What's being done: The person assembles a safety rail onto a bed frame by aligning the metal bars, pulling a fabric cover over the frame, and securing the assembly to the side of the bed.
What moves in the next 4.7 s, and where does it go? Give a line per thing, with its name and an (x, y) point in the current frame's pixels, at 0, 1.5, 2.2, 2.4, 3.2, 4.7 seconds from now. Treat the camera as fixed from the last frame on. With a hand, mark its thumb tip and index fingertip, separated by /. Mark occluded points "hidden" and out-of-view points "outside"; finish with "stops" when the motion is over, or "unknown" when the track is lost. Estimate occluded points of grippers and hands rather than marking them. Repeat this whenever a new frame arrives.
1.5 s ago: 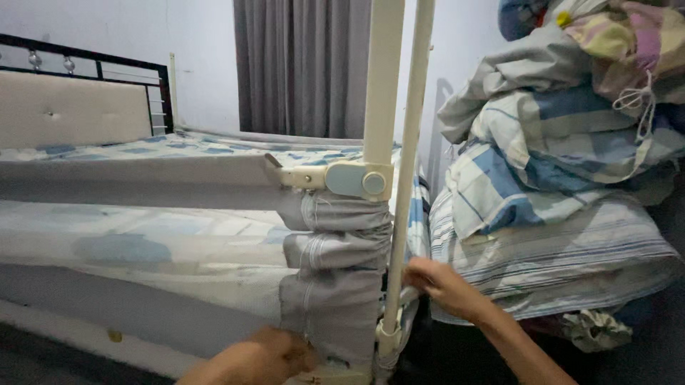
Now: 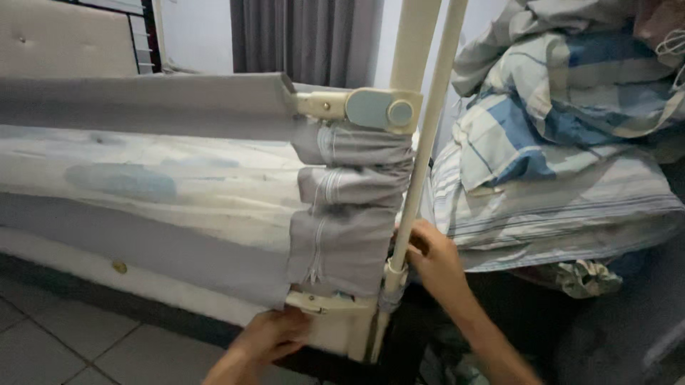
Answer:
bed safety rail with grey fabric and mesh cover: (257, 182) (257, 187) (257, 189) (244, 190) (251, 190) (251, 190)
blue and white checked bed sheet: (182, 176) (182, 176) (182, 176) (182, 176) (161, 186) (178, 178)
left hand: (294, 317)/(302, 318) (244, 277)/(253, 264) (248, 283)/(251, 272) (245, 288)/(249, 276) (237, 326)/(250, 327) (290, 326)/(296, 307)
right hand: (401, 252)/(394, 236) (400, 259)/(388, 253) (381, 279)/(384, 263) (318, 347)/(319, 338) (297, 309)/(289, 308) (320, 304)/(314, 305)

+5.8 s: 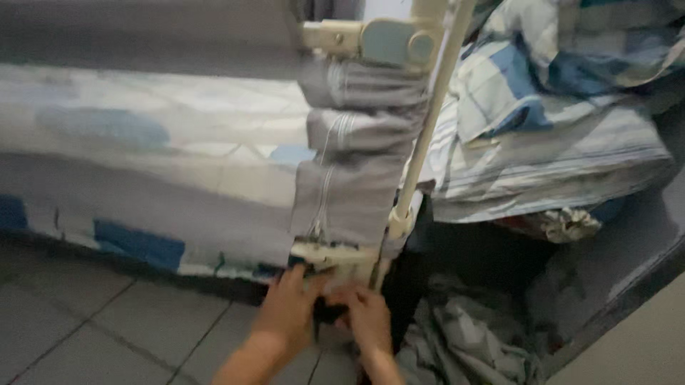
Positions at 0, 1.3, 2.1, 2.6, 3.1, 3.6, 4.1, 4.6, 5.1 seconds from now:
bed safety rail with grey fabric and mesh cover: (252, 144) (252, 144) (252, 144) (252, 144) (252, 144) (252, 144) (243, 162) (262, 165) (251, 193)
blue and white checked bed sheet: (171, 134) (433, 90) (403, 93) (410, 82) (391, 90) (406, 87) (222, 128) stops
left hand: (305, 315)/(326, 280) (471, 186)/(472, 170) (441, 185)/(433, 180) (452, 148)/(445, 142) (436, 176)/(422, 166) (478, 159)/(484, 138) (439, 42)/outside (237, 151)/(177, 164) (186, 176)/(131, 177)
right hand: (353, 287)/(338, 298) (468, 192)/(453, 185) (441, 214)/(429, 218) (442, 167)/(439, 153) (436, 172)/(428, 145) (472, 142)/(456, 137) (467, 67)/(440, 72) (423, 149)/(416, 159) (386, 169)/(380, 170)

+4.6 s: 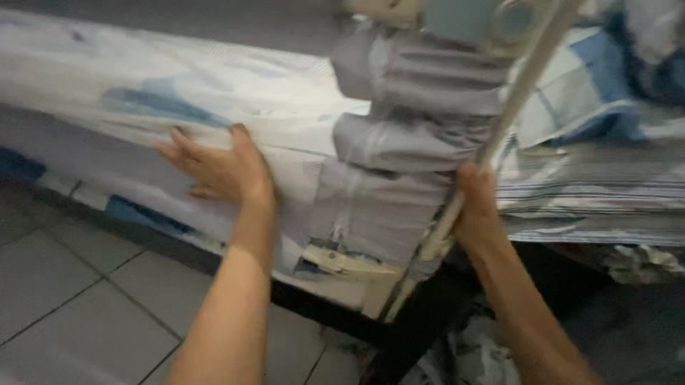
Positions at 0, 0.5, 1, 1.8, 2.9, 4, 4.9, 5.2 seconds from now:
bed safety rail with grey fabric and mesh cover: (284, 139) (269, 166) (254, 133) (276, 144) (219, 131) (179, 144) (180, 125) (154, 105)
left hand: (237, 125)/(166, 133) (186, 145)/(125, 139) (224, 89)/(197, 73) (422, 112)/(383, 31) (493, 136)/(568, 45) unknown
right hand: (465, 159)/(453, 168) (413, 172)/(407, 171) (407, 145)/(420, 137) (404, 191)/(424, 171) (459, 203)/(454, 170) (416, 171)/(413, 167) (361, 159)/(364, 148) (351, 179)/(338, 150)

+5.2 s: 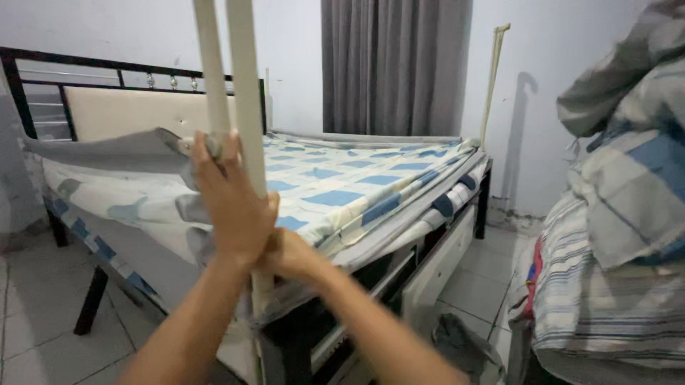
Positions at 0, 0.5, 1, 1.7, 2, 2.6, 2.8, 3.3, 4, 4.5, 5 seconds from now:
bed safety rail with grey fabric and mesh cover: (161, 209) (174, 217) stops
blue and white checked bed sheet: (337, 182) (337, 182) (351, 182) (359, 188) (359, 180) (347, 180) (344, 182) (350, 178) (335, 186) (345, 185) (354, 185)
left hand: (271, 189)/(231, 133) (210, 183)/(186, 151) (201, 310)/(192, 312) (254, 325)/(259, 331) (247, 338)/(254, 345) (305, 309)/(299, 311) (328, 269)/(326, 268) (328, 242)/(329, 238) (325, 257)/(326, 255) (334, 264)/(325, 272) (341, 275)/(336, 272)
right hand: (252, 253)/(258, 234) (308, 273)/(297, 256) (309, 271)/(309, 265) (307, 274)/(310, 262) (315, 263)/(316, 259) (346, 277)/(358, 261) (333, 261)/(339, 240) (358, 269)/(340, 250) (332, 265)/(336, 254) (333, 248)/(337, 240) (351, 267)/(351, 255)

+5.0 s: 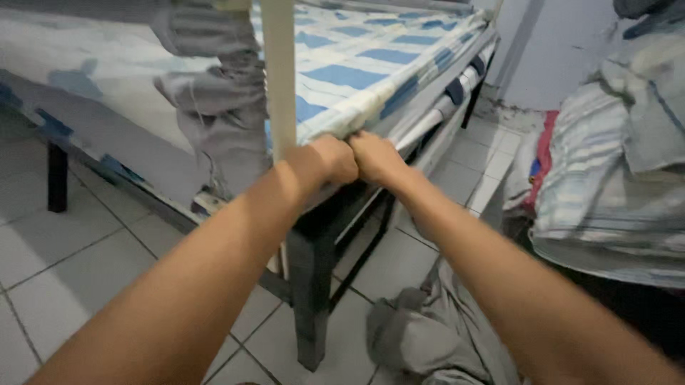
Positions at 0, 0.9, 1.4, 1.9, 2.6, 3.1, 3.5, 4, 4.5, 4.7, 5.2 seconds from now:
blue and white checked bed sheet: (348, 64) (340, 70) (335, 49) (332, 41) (333, 55) (335, 66) (330, 56) outside (332, 31) (317, 38) (343, 71)
left hand: (348, 176)/(339, 172) (354, 174)/(344, 161) (372, 158)/(354, 162) (375, 155)/(359, 154) (383, 148)/(367, 146) (383, 148)/(364, 141) (386, 133)/(360, 145) (298, 145)/(315, 153) (177, 214)/(192, 215) (204, 243)/(221, 240) (244, 234)/(247, 234)
right hand: (356, 166)/(354, 152) (389, 165)/(363, 173) (371, 162)/(355, 166) (362, 161)/(352, 165) (384, 183)/(374, 182) (395, 169)/(368, 174) (390, 161)/(369, 165) (312, 129)/(300, 95) (284, 167)/(274, 155) (268, 171)/(259, 146) (263, 192)/(267, 182)

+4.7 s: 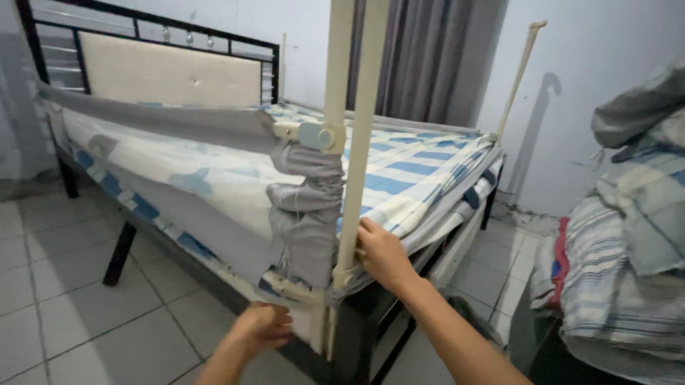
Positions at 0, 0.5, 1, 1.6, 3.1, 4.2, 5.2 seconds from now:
blue and white checked bed sheet: (396, 171) (395, 184) (402, 194) (398, 202) (407, 197) (398, 180) (398, 181)
left hand: (280, 309)/(291, 309) (306, 307)/(307, 307) (292, 314)/(303, 313) (288, 304)/(303, 307) (281, 329)/(281, 334) (288, 305)/(289, 298) (274, 332)/(276, 318)
right hand: (354, 251)/(351, 234) (352, 266)/(356, 259) (302, 328)/(304, 314) (304, 342)/(305, 328) (295, 353)/(300, 341) (297, 335)/(289, 314) (291, 335)/(295, 316)

